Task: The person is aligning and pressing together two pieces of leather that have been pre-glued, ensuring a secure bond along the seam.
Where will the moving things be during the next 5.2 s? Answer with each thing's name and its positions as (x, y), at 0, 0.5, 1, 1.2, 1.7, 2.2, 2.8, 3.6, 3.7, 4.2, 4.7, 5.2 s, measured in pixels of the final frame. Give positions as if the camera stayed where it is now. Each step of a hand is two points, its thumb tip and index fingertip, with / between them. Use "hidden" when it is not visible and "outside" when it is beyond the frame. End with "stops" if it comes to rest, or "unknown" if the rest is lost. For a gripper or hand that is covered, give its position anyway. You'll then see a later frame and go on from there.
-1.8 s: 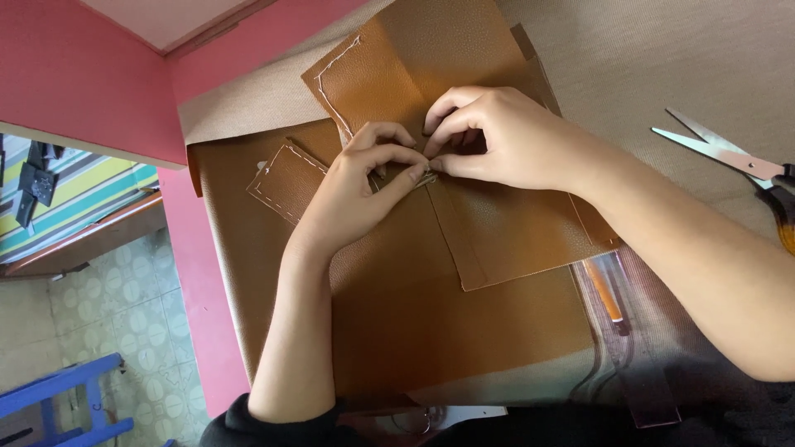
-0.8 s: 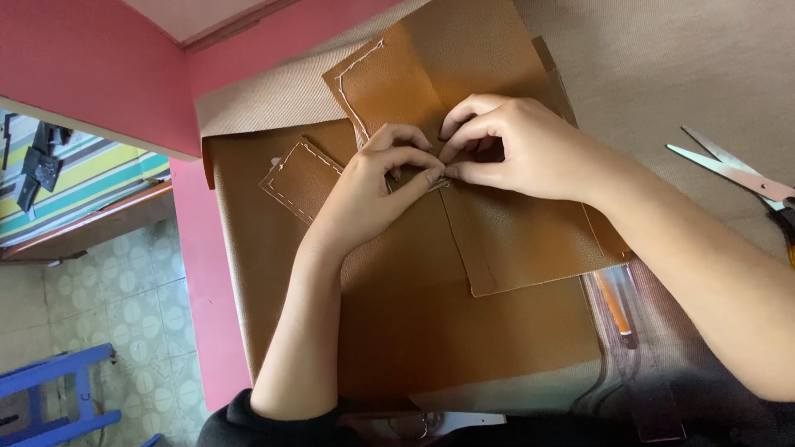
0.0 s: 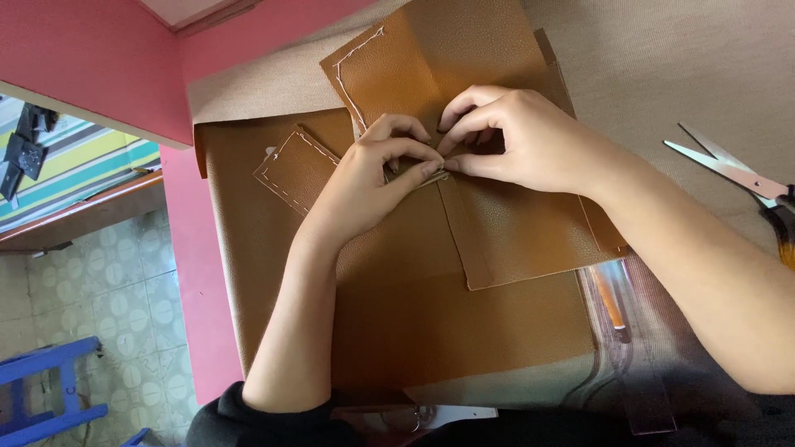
right hand: (448, 167)/(439, 160) (447, 171)/(439, 163) (448, 174)/(443, 165) (448, 172)/(443, 164) (449, 173)/(446, 162) (451, 168)/(444, 162) (455, 168)/(443, 161) (460, 165)/(444, 160) (461, 165)/(443, 160) (457, 167)/(443, 160) (459, 159)/(450, 160) (461, 158)/(459, 163)

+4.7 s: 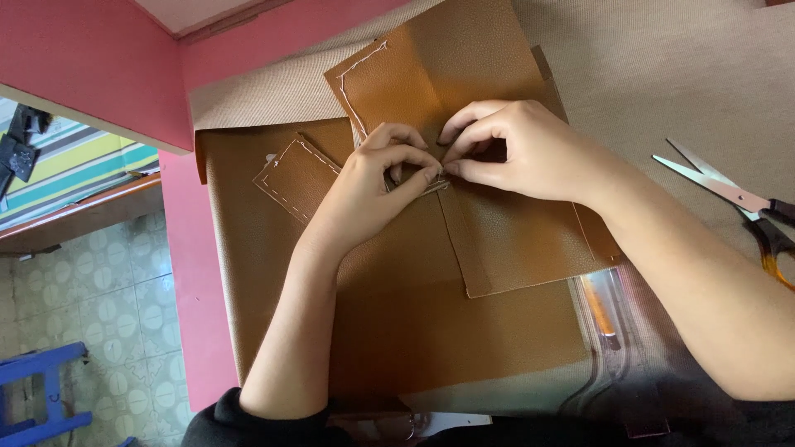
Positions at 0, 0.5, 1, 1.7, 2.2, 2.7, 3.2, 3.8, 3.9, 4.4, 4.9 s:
left hand: (436, 173)/(437, 175) (435, 167)/(436, 168) (433, 166)/(437, 164) (438, 176)/(442, 176) (431, 168)/(436, 156) (434, 163)/(437, 152) (428, 151)/(428, 137) (439, 181)/(440, 172) (441, 182)/(439, 176) (438, 174)/(441, 165) (434, 171)/(433, 172)
right hand: (455, 170)/(447, 169) (457, 168)/(456, 173) (457, 166)/(453, 170) (451, 153)/(444, 150) (454, 164)/(437, 150) (444, 182)/(442, 165) (443, 176)/(444, 167) (447, 163)/(445, 159) (447, 161)/(446, 156) (452, 137)/(442, 133) (441, 159)/(436, 153)

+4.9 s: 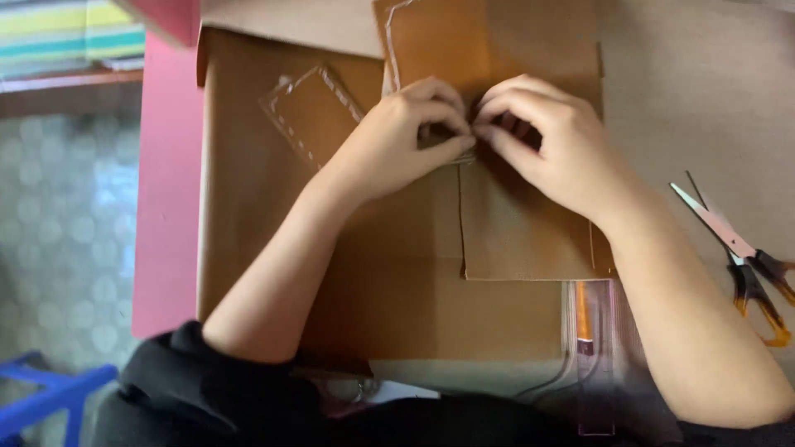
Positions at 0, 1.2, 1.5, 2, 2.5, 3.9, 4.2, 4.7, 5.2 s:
left hand: (470, 143)/(467, 144) (442, 143)/(463, 142) (445, 145)/(468, 156) (456, 144)/(462, 152) (451, 142)/(461, 151) (451, 144)/(457, 142) (447, 136)/(451, 137) (449, 150)/(460, 143) (451, 157)/(455, 153)
right hand: (483, 133)/(479, 125) (474, 126)/(484, 140) (479, 122)/(479, 135) (471, 127)/(477, 131) (473, 129)/(474, 134) (471, 137)/(473, 143) stops

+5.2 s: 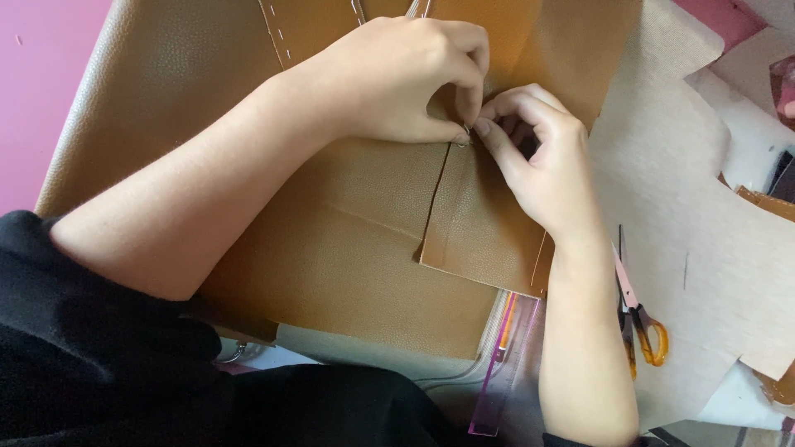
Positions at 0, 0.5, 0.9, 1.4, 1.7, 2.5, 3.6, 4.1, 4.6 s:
left hand: (453, 130)/(458, 128) (473, 123)/(459, 120) (466, 110)/(459, 117) (471, 112)/(462, 114) (459, 107)/(464, 116) (454, 114)/(456, 124) (464, 118)/(464, 126) stops

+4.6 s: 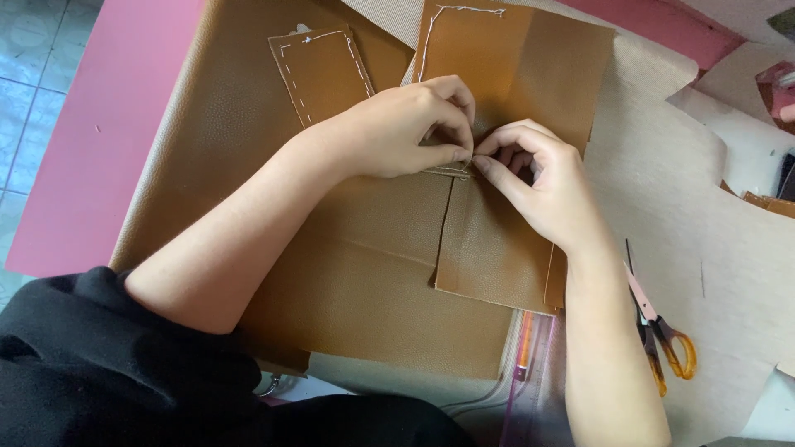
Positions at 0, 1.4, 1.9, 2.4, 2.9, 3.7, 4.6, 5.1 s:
white sewing thread: (468, 164) (469, 162) (471, 162) (470, 162) (471, 161) (469, 160) (474, 155) (474, 146)
left hand: (459, 155)/(463, 163) (463, 154)/(464, 161) (459, 159)/(465, 158) (460, 160)/(465, 157) (462, 159)/(463, 153) (466, 152)/(464, 159) (475, 151)/(477, 151) (480, 123)/(479, 128)

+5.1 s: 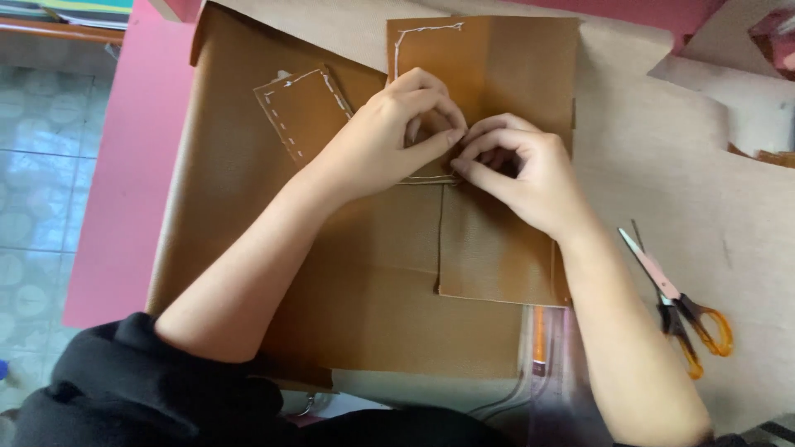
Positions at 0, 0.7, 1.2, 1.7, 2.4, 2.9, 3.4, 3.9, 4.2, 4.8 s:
white sewing thread: (456, 154) (462, 164) (465, 167) (459, 163) (458, 168) (460, 166) (459, 169) (455, 173) stops
left hand: (456, 132)/(457, 137) (460, 166)/(460, 158) (456, 162)/(458, 154) (453, 164)/(454, 158) (452, 159)/(441, 163) (455, 160)/(444, 160) (422, 154)/(456, 153) (453, 161)/(457, 168) (451, 168)/(450, 170) (448, 172)/(448, 174)
right hand: (456, 166)/(461, 166) (472, 152)/(476, 146) (485, 128)/(492, 117) (469, 148)/(466, 149) (465, 156)/(462, 148) (469, 152)/(466, 150) (468, 156)/(467, 156) (468, 152)/(468, 158) (466, 157)/(468, 161) (464, 158)/(467, 163)

